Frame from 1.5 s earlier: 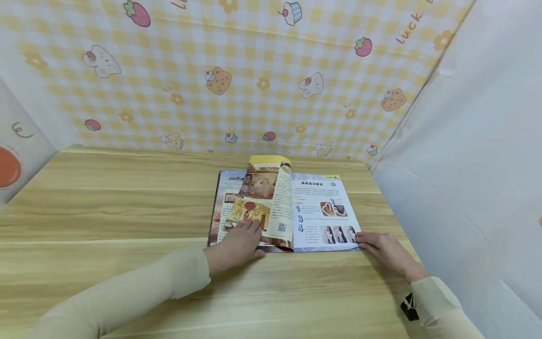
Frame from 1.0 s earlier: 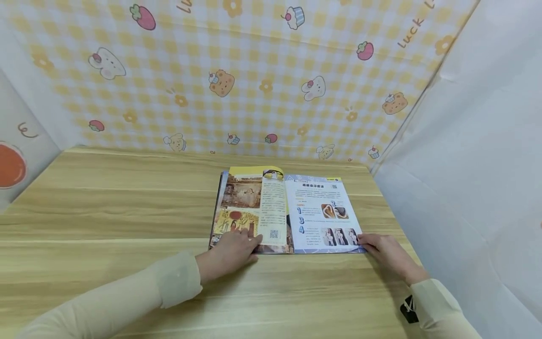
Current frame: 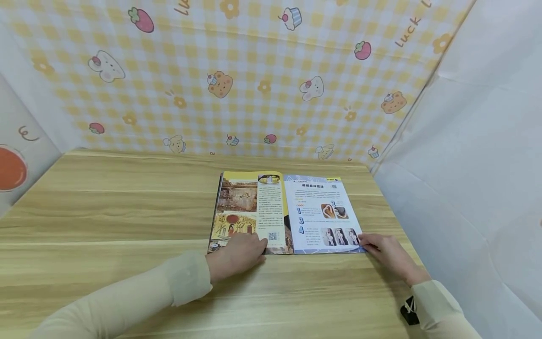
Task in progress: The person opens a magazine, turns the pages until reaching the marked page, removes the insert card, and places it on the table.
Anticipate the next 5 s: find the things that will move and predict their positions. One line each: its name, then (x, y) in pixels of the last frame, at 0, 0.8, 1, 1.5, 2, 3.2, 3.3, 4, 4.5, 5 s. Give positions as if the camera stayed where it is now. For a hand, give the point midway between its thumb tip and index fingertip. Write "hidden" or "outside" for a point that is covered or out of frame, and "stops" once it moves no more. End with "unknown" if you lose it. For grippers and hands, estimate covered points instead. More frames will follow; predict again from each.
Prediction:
left hand: (258, 257) (258, 258) (264, 252) (316, 259) (343, 259) (348, 236) (349, 236) (339, 236) (338, 237) (330, 240)
right hand: (361, 249) (361, 243) (362, 242) (362, 243) (362, 242) (366, 239) (367, 239) (354, 249) stops

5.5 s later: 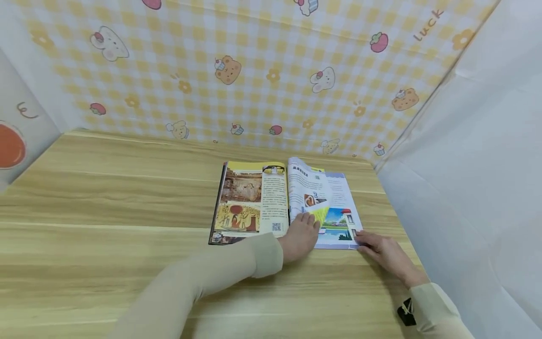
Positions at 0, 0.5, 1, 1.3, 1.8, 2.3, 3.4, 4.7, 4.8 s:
left hand: (314, 231) (289, 228) (265, 234) (249, 236) (235, 249) (234, 260) stops

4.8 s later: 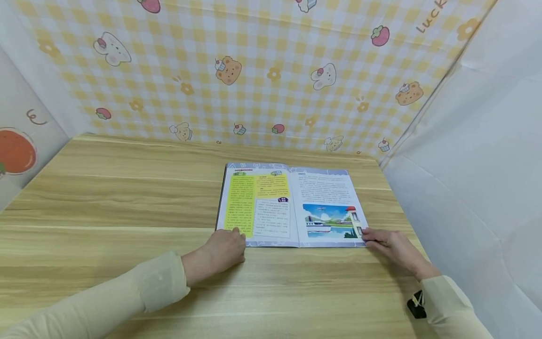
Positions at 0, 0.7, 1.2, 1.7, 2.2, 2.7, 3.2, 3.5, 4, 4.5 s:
left hand: (236, 256) (236, 255) (236, 256) (235, 255) (240, 244) (300, 248) (344, 250) (350, 250) (353, 244) (351, 245)

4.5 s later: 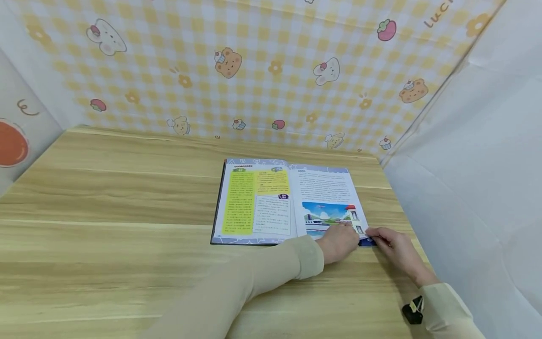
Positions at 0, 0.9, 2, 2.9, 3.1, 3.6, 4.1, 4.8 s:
left hand: (351, 245) (359, 229) (344, 223) (339, 227) (337, 229) (320, 230) (313, 232) (305, 233)

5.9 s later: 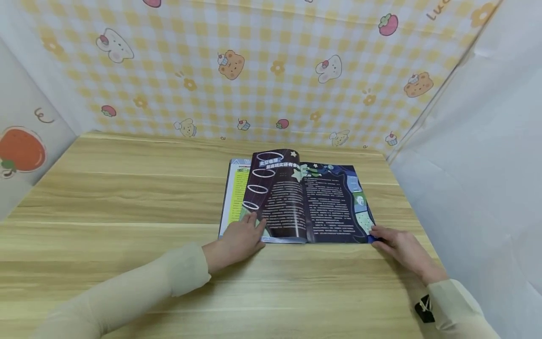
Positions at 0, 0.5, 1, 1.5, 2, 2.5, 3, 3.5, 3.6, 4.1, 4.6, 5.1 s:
left hand: (262, 233) (244, 237) (237, 243) (237, 243) (239, 238) (307, 236) (351, 244) (357, 242) (357, 241) (355, 234) (361, 226) (348, 224)
right hand: (371, 239) (372, 238) (374, 237) (373, 235) (374, 237) (375, 235) (375, 236) (376, 235) (377, 235) (379, 231) (374, 237) (368, 241)

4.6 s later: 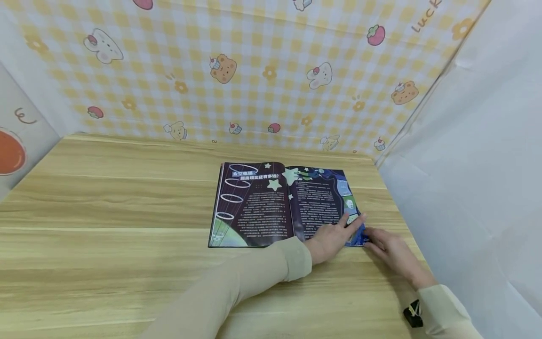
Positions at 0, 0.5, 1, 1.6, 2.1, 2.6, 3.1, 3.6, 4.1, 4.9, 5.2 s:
left hand: (352, 229) (339, 227) (332, 229) (321, 231) (313, 230) (300, 230) (284, 235) (264, 240) (243, 243) (238, 251) (238, 251)

